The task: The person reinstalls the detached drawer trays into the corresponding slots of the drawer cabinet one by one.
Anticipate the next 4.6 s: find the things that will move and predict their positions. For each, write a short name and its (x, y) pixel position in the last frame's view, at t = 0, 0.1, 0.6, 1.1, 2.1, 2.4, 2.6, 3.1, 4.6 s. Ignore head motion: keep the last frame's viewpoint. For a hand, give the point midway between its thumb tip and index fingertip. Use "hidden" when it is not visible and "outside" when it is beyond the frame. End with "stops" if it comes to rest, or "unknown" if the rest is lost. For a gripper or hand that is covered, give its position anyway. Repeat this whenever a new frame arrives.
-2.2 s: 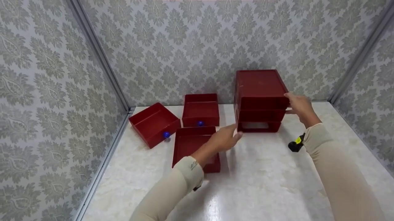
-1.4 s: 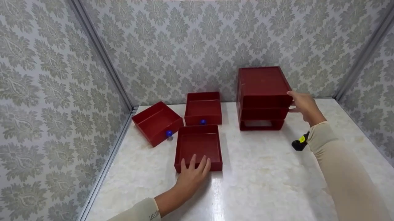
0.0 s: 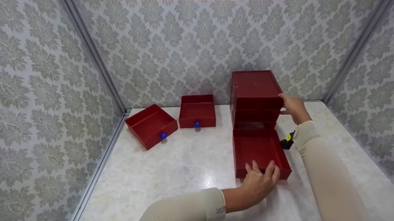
red drawer tray with blue knob: (260, 153) (260, 152) (259, 146) (259, 144) (258, 138) (257, 139) (258, 139) (257, 136) (255, 125)
left hand: (268, 171) (269, 170) (270, 161) (268, 158) (268, 164) (268, 191) (265, 187) (264, 178) (257, 146)

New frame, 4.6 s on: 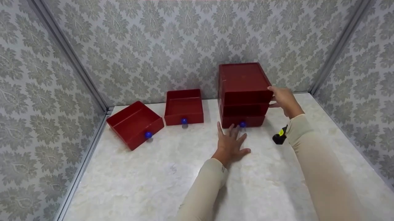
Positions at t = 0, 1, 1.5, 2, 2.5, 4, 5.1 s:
red drawer tray with blue knob: (135, 125) (135, 125) (135, 124) (139, 136) (172, 143) (248, 147) (253, 126)
left hand: (245, 141) (163, 119) (147, 132) (153, 143) (179, 159) (250, 169) (254, 138)
right hand: (264, 87) (270, 95) stops

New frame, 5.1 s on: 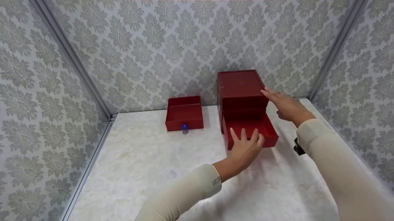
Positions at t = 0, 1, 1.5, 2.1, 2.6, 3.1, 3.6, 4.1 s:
red drawer tray with blue knob: (249, 130) (246, 123) (245, 121) (243, 115) stops
left hand: (252, 142) (255, 148) (244, 148) (234, 135) (230, 131) (195, 121) (183, 123) (185, 134)

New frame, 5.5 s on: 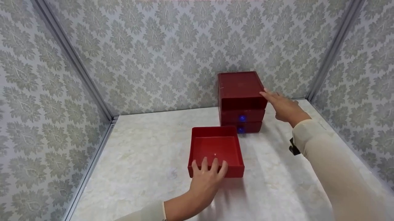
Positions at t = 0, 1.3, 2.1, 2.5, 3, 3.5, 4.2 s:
red drawer tray with blue knob: (215, 151) (250, 127) (252, 123) (250, 120) (250, 117) (249, 114) (246, 111)
left hand: (216, 173) (251, 148) (257, 139) (255, 129) (255, 124) (254, 115) (252, 114)

